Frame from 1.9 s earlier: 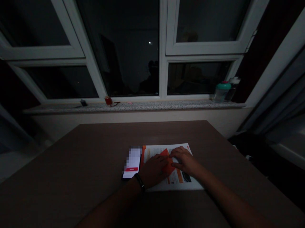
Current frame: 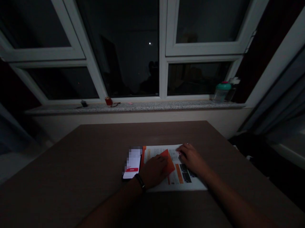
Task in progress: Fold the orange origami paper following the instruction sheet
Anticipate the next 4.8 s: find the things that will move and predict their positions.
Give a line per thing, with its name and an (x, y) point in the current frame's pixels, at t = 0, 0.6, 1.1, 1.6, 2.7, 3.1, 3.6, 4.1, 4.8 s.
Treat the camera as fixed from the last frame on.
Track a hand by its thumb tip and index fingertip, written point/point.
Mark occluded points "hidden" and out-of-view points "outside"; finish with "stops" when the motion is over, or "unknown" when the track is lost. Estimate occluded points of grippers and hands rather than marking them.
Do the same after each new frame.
small white and pink creasing tool: (178, 151) (174, 157) (171, 155) (173, 162) (171, 156) (172, 161) (172, 154) (172, 161) (172, 160)
right hand: (182, 155)/(176, 153) (175, 158)/(175, 159) (172, 159)/(174, 159) (173, 167)/(177, 167) (172, 159)/(175, 159) (173, 167)/(176, 166) (172, 156)/(174, 157) (172, 164)/(174, 165) (172, 162)/(173, 164)

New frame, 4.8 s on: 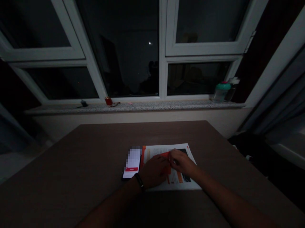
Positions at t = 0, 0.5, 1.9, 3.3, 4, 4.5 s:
small white and pink creasing tool: (172, 159) (171, 158) (173, 153) (173, 153) (172, 158) (173, 161)
left hand: (166, 176)/(171, 168) (168, 176)/(172, 168) (169, 176)/(169, 171) (166, 169)/(172, 162) stops
right hand: (172, 161)/(173, 164) (172, 161)/(173, 162) (175, 154)/(176, 157) (173, 154)/(175, 154) (173, 162)/(176, 162) (175, 166)/(179, 165)

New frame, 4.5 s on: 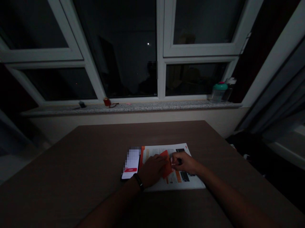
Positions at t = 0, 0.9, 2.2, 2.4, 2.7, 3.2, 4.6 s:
small white and pink creasing tool: (172, 161) (172, 161) (170, 160) (171, 154) (171, 158) (170, 156) (172, 154)
left hand: (163, 169)/(170, 165) (165, 172)/(171, 163) (166, 173)/(171, 168) (166, 173)/(171, 167) (166, 174)/(170, 167) (164, 170)/(168, 159) (166, 173)/(167, 168)
right hand: (173, 167)/(178, 165) (173, 164)/(176, 164) (172, 164)/(173, 164) (172, 157)/(174, 158) (172, 162)/(174, 162) (170, 160)/(173, 161) (173, 158)/(174, 159)

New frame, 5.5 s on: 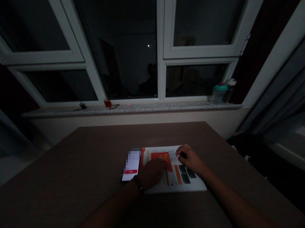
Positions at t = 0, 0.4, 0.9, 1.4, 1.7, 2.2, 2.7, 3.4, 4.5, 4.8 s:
left hand: (159, 172)/(168, 170) (163, 169)/(165, 166) (166, 175)/(165, 167) (165, 171)/(167, 170) (167, 172)/(167, 170) (169, 176)/(171, 166) (167, 173)/(171, 165) (167, 173)/(171, 164) (166, 172)/(170, 166) (165, 173)/(169, 166)
right hand: (180, 157)/(178, 157) (178, 161)/(175, 158) (175, 167)/(172, 165) (173, 164)/(171, 166) (172, 163)/(170, 164) (171, 159)/(169, 155) (171, 160)/(168, 159) (171, 162)/(166, 159) (170, 165)/(164, 157) (171, 166)/(165, 157)

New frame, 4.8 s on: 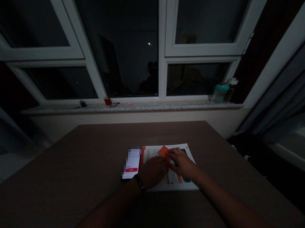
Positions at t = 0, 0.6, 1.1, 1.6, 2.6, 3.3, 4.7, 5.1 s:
left hand: (165, 171)/(169, 164) (165, 171)/(170, 164) (165, 170)/(169, 165) (166, 175)/(168, 172) (166, 176)/(169, 170) stops
right hand: (171, 164)/(165, 155) (169, 165)/(165, 156) (169, 166)/(165, 155) (171, 162)/(165, 154) (169, 172)/(165, 153) (171, 161)/(164, 154) (168, 168)/(164, 155) (170, 161)/(164, 156)

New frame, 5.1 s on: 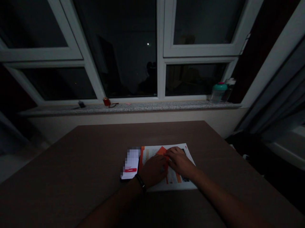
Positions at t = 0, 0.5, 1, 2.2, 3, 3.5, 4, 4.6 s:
small white and pink creasing tool: hidden hidden hidden (179, 150) (173, 156) (171, 154) (170, 163) (171, 159)
right hand: (169, 161)/(164, 156) (170, 158)/(165, 156) (170, 160)/(167, 157) (180, 153)/(175, 150) (174, 159)/(174, 159) (170, 158)/(172, 157) (171, 168)/(173, 166) (171, 164)/(174, 163)

